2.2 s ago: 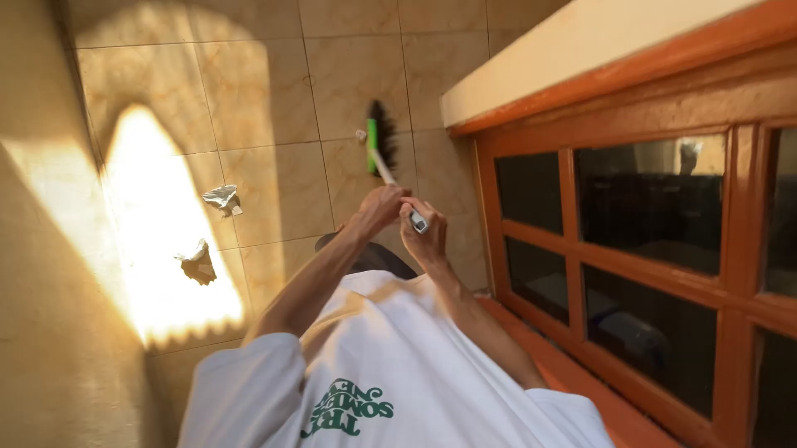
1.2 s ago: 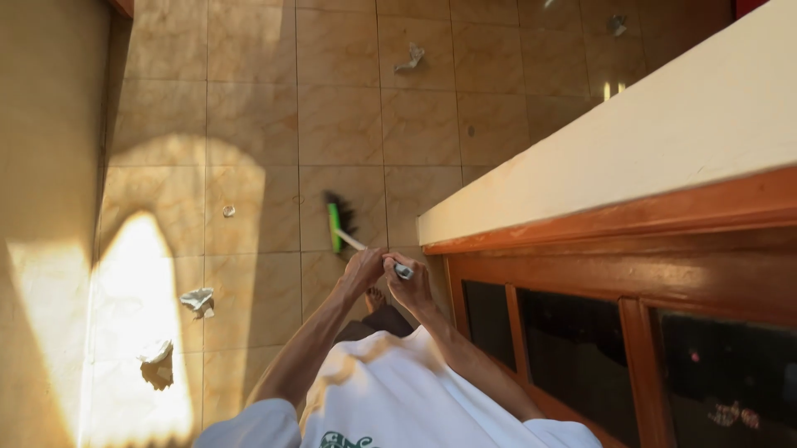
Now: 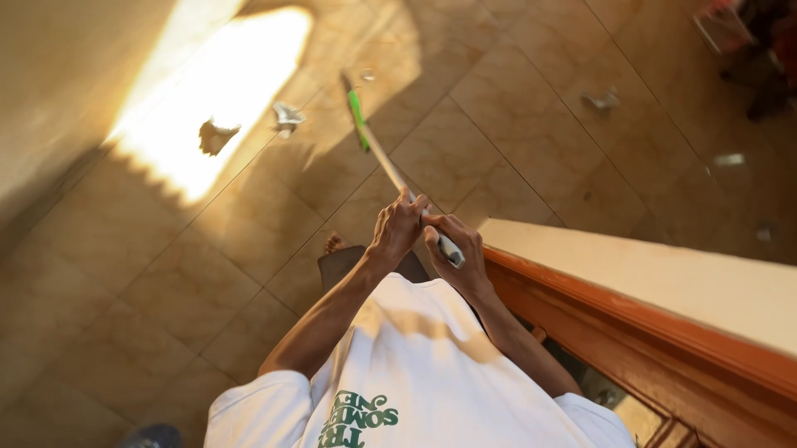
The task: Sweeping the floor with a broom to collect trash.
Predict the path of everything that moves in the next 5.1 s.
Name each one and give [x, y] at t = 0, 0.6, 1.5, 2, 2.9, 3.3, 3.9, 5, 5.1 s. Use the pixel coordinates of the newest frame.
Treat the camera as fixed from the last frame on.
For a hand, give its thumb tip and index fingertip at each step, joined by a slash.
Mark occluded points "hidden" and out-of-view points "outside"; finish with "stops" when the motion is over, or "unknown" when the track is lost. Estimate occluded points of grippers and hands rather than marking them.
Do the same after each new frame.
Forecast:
broom with green head and white handle: [362, 127] [181, 268] [149, 156] [131, 122] [35, 100] [95, 4] [171, 47] [474, 128] [502, 153]
crumpled white paper: [223, 126] [223, 126] [112, 2] outside outside outside [248, 27] stops
crumpled grey-white paper: [288, 118] [288, 118] [288, 118] [288, 118] [288, 118] [288, 118] [286, 87] [303, 2] [303, 2]
left hand: [428, 210]/[422, 208] [265, 240]/[264, 241] [249, 171]/[248, 172] [239, 140]/[232, 134] [171, 110]/[164, 106] [219, 67]/[218, 68] [266, 91]/[268, 93] [474, 200]/[479, 197] [494, 214]/[499, 210]
right hand: [430, 228]/[426, 219] [249, 253]/[247, 249] [218, 173]/[213, 168] [175, 134]/[173, 128] [119, 94]/[118, 94] [157, 52]/[164, 51] [237, 93]/[236, 87] [478, 202]/[480, 197] [499, 208]/[502, 208]

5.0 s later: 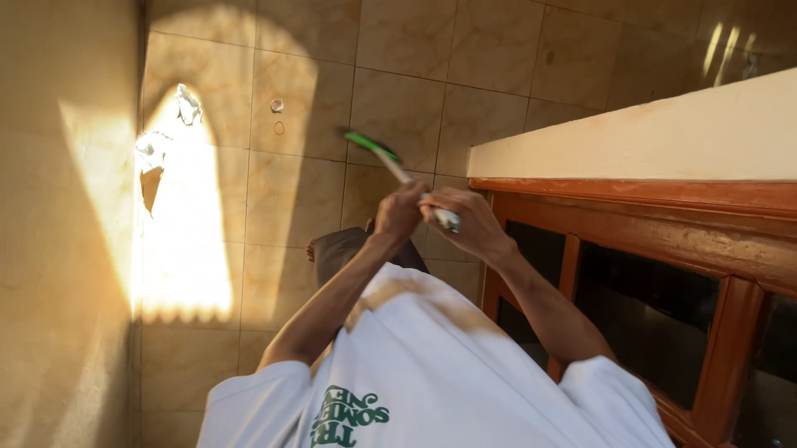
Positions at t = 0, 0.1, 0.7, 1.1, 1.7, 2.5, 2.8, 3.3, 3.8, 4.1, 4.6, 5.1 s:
broom with green head and white handle: [376, 149] [417, 150] [322, 117] [211, 70] [200, 81] [496, 76] [485, 35] outside outside outside outside outside
left hand: [425, 202]/[427, 195] [451, 201]/[453, 193] [349, 184]/[354, 177] [302, 154]/[304, 146] [284, 160]/[283, 149] [441, 145]/[458, 135] [467, 117]/[476, 110] [574, 34]/[596, 22] outside outside outside outside
right hand: [421, 223]/[421, 216] [444, 213]/[448, 207] [342, 180]/[341, 175] [298, 148]/[294, 145] [257, 153]/[256, 149] [442, 126]/[445, 125] [489, 87]/[488, 87] [605, 11]/[587, 11] outside outside outside outside

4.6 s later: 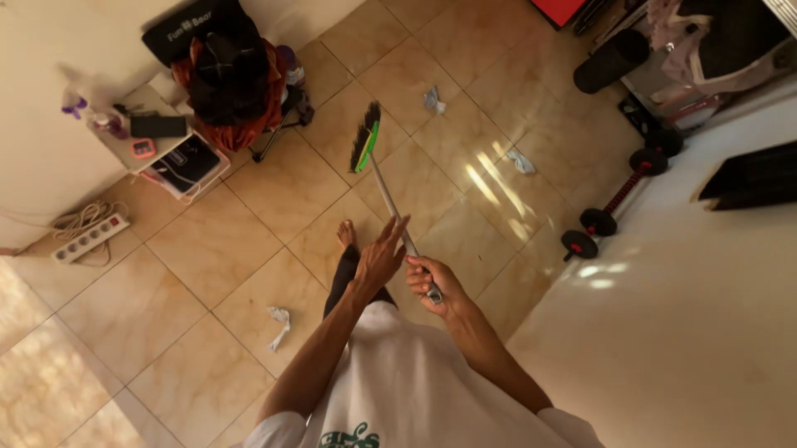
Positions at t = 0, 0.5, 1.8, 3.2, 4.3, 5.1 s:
broom with green head and white handle: [369, 149] [356, 11] outside outside outside outside
left hand: [403, 249]/[405, 216] [389, 114]/[393, 90] [396, 9]/outside outside outside outside
right hand: [413, 257]/[411, 261] [397, 104]/[393, 109] [431, 22]/[442, 27] outside outside outside

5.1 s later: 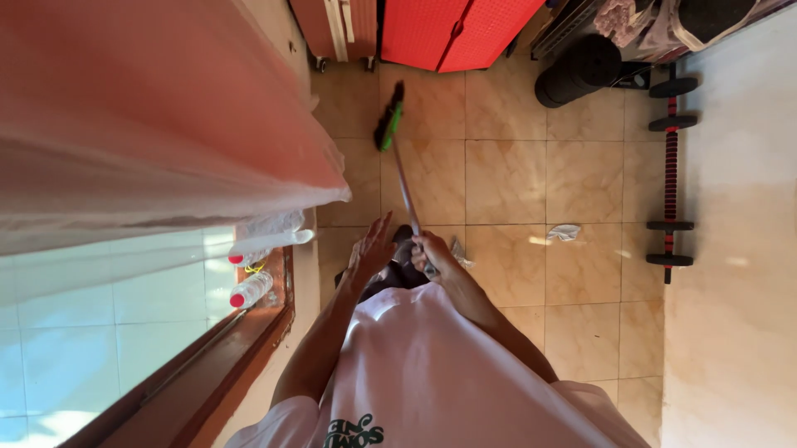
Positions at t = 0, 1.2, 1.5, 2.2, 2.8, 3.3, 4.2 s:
broom with green head and white handle: [394, 131] [477, 111] [532, 103] [558, 96] [570, 122] [588, 93] [614, 71]
left hand: [396, 246]/[388, 209] [447, 194]/[460, 167] [460, 185]/[477, 158] [452, 128]/[477, 104] [487, 129]/[516, 110] [516, 157]/[541, 152] [534, 110]/[547, 117]
right hand: [414, 237]/[418, 238] [487, 230]/[488, 244] [485, 207]/[483, 226] [475, 167]/[475, 174] [489, 200]/[489, 203] [502, 182]/[501, 187] [535, 137]/[532, 142]

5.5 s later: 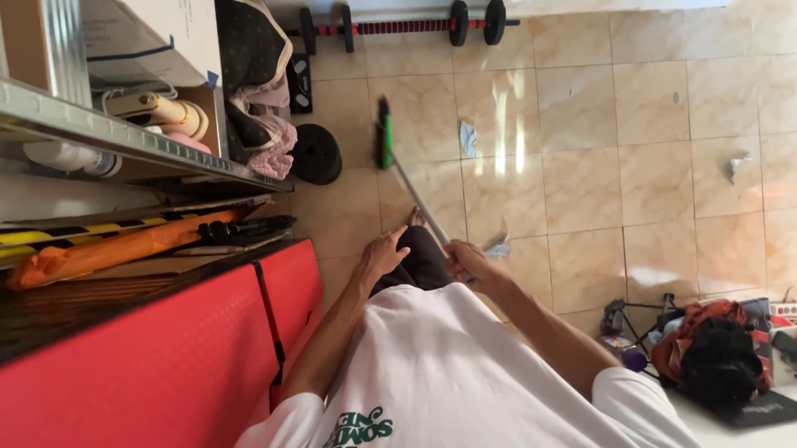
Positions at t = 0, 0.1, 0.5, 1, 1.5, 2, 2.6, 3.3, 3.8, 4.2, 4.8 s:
broom with green head and white handle: [389, 146] [365, 124] [386, 104] [371, 59] [482, 72] [441, 6] [527, 55] [558, 121] [490, 258] [530, 170] [577, 207]
crumpled pale blue wrapper: [468, 138] [468, 138] [468, 138] [468, 138] [468, 138] [468, 138] [468, 138] [509, 170] [596, 134] stops
left hand: [408, 250]/[404, 226] [408, 238]/[402, 213] [405, 205]/[395, 180] [419, 168]/[408, 143] [437, 163]/[433, 135] [433, 126]/[438, 95] [431, 119]/[448, 102] [439, 162]/[472, 147] [415, 231]/[450, 250] [452, 159]/[489, 181] [464, 173]/[489, 197]
right hand: [445, 246]/[452, 252] [438, 224]/[442, 236] [447, 192]/[453, 202] [424, 160]/[431, 170] [488, 176]/[488, 181] [449, 113]/[449, 115] [452, 147]/[453, 150] [462, 196]/[459, 198] [395, 249]/[391, 249] [475, 161]/[476, 154] [427, 187]/[421, 185]

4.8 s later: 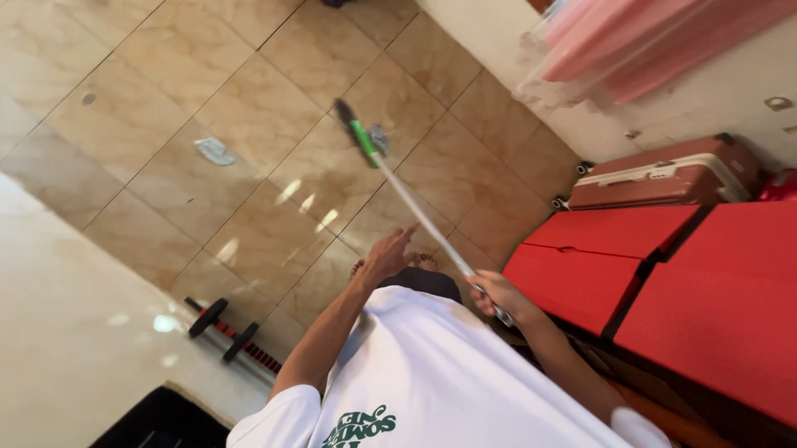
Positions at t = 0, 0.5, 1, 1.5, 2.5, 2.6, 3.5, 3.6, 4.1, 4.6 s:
broom with green head and white handle: [367, 146] [411, 149] [384, 129] [462, 163] [447, 73] [418, 42] outside outside outside outside
crumpled grey paper scrap: [379, 137] [379, 137] [250, 42] [205, 25] stops
left hand: [417, 253]/[417, 219] [397, 242]/[392, 212] [404, 233]/[401, 199] [448, 227]/[453, 195] [454, 160]/[452, 132] [448, 149]/[445, 120] [373, 85]/[361, 57] [365, 87]/[351, 58] [347, 78]/[327, 49] [357, 34]/[333, 11]
right hand: [469, 277]/[470, 282] [403, 223]/[410, 232] [455, 234]/[464, 243] [458, 239]/[469, 242] [481, 166]/[482, 168] [488, 144]/[490, 145] [404, 72]/[411, 71] [399, 79]/[408, 78] [355, 44]/[354, 49] [375, 36]/[383, 33]

